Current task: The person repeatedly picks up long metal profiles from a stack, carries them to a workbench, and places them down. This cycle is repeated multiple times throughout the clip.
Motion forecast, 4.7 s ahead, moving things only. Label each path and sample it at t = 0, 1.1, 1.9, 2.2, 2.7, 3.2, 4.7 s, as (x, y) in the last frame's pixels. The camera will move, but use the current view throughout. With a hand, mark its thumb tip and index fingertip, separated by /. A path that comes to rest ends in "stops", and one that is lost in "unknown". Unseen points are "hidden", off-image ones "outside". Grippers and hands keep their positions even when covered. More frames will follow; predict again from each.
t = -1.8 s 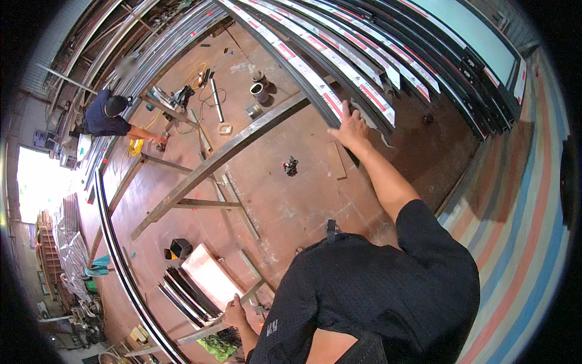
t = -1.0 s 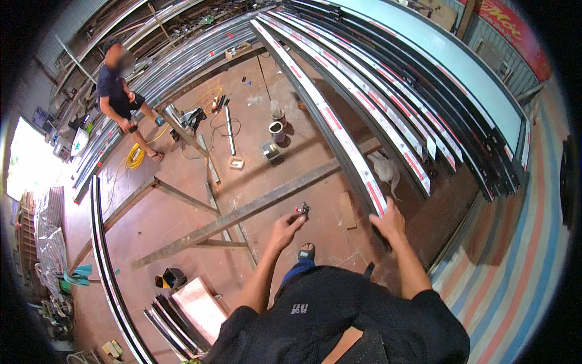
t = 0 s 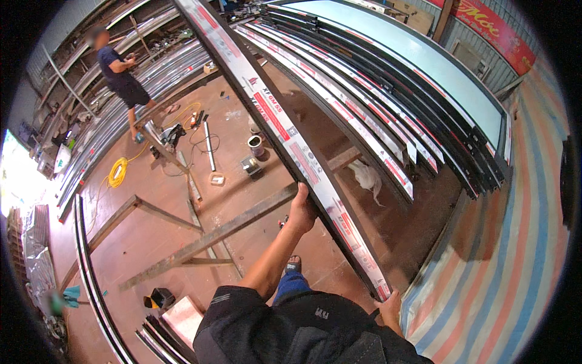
long black metal profile with white and red label film: (289, 141) outside hidden hidden hidden hidden hidden
left hand: (299, 183)/(320, 181) outside unknown
right hand: (375, 301)/(394, 289) (324, 350)/(313, 339) outside outside outside outside outside

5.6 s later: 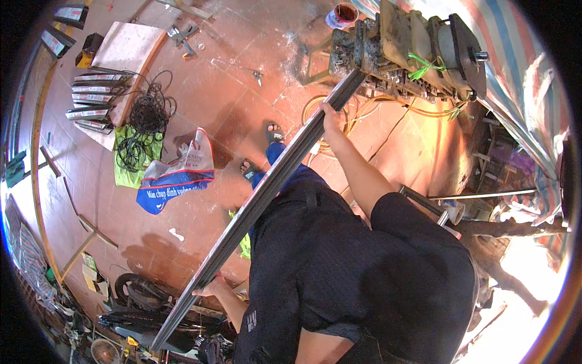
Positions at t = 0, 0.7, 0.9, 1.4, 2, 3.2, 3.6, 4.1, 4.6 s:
long black metal profile with white and red label film: (255, 207) (239, 163) (238, 151) (233, 139) (231, 133) (232, 120) (232, 119) (215, 134) (238, 122)
left hand: (191, 293)/(193, 275) (153, 254)/(159, 232) (145, 242)/(153, 219) (136, 223)/(146, 203) (134, 212)/(145, 194) (132, 196)/(141, 183) (137, 190)/(145, 180) (138, 192)/(148, 174) (138, 192)/(147, 175)
right hand: (321, 103)/(321, 107) (326, 72)/(329, 77) (329, 66)/(327, 71) (332, 64)/(333, 68) (338, 59)/(339, 62) (340, 50)/(344, 53) (346, 47)/(350, 53) (354, 48)/(351, 51) (347, 51)/(351, 57)

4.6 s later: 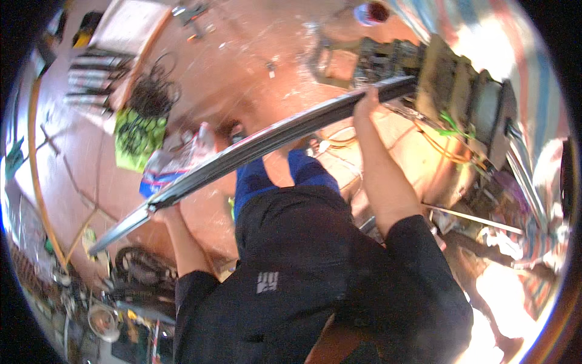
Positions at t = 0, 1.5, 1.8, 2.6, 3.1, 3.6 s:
long black metal profile with white and red label film: (246, 152) (241, 148) (227, 154) stops
right hand: (373, 83)/(375, 87) (368, 82)/(368, 90) (369, 81)/(369, 88) (367, 80)/(365, 93) stops

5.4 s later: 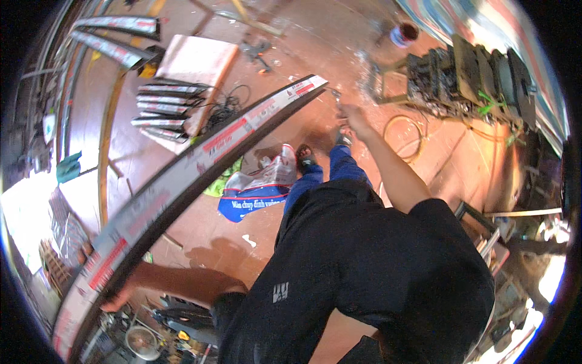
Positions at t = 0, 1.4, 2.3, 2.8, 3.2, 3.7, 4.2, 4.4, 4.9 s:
long black metal profile with white and red label film: (173, 187) (304, 170) (319, 163) (321, 163) (324, 159) (326, 163) (326, 161) (332, 157) (338, 149)
left hand: (105, 304)/(75, 271) (223, 222)/(217, 235) (240, 202)/(237, 216) (253, 191)/(250, 201) (250, 193)/(246, 208) (249, 196)/(245, 208) (253, 193)/(248, 208) (253, 194)/(244, 205) (254, 189)/(249, 208)
right hand: (338, 102)/(338, 111) (365, 110)/(372, 112) (394, 104)/(397, 109) (412, 96)/(410, 100) (411, 96)/(410, 102) (413, 95)/(411, 100) stops

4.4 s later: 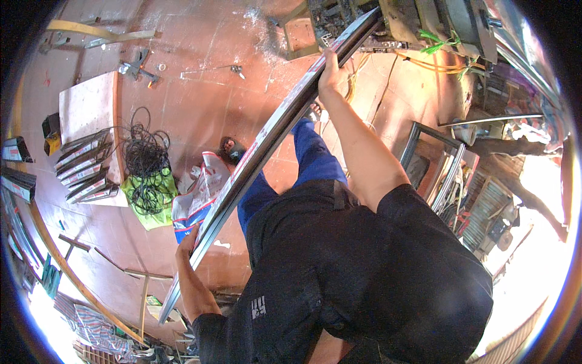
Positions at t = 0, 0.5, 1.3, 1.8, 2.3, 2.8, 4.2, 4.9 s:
long black metal profile with white and red label film: (250, 164) (253, 153) (262, 144) (258, 152) (257, 145) (251, 153) (219, 214) (179, 165)
right hand: (329, 49)/(330, 49) (326, 49)/(328, 54) (324, 52)/(324, 62) (323, 53)/(323, 62) (318, 52)/(319, 60) (320, 50)/(321, 63) (310, 78)/(298, 77) (194, 27)/(218, 27)

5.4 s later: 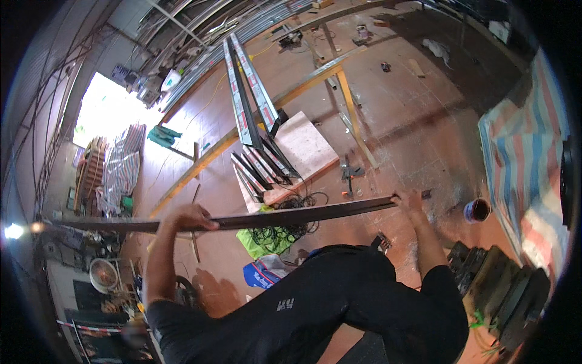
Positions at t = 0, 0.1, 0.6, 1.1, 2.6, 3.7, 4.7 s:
long black metal profile with white and red label film: (241, 221) (230, 206) (259, 119) (287, 83) (267, 86) (231, 87) (231, 87)
left hand: (217, 229)/(206, 223) (213, 210)/(198, 207) (268, 106)/(250, 98) (313, 102)/(307, 94) (283, 109)/(278, 100) (277, 90)/(266, 94) (389, 16)/(385, 16)
right hand: (394, 200)/(396, 194) (389, 200)/(392, 197) (395, 211)/(398, 217) (389, 231)/(396, 236) (406, 174)/(406, 182) (459, 128)/(457, 134) (425, 1)/outside

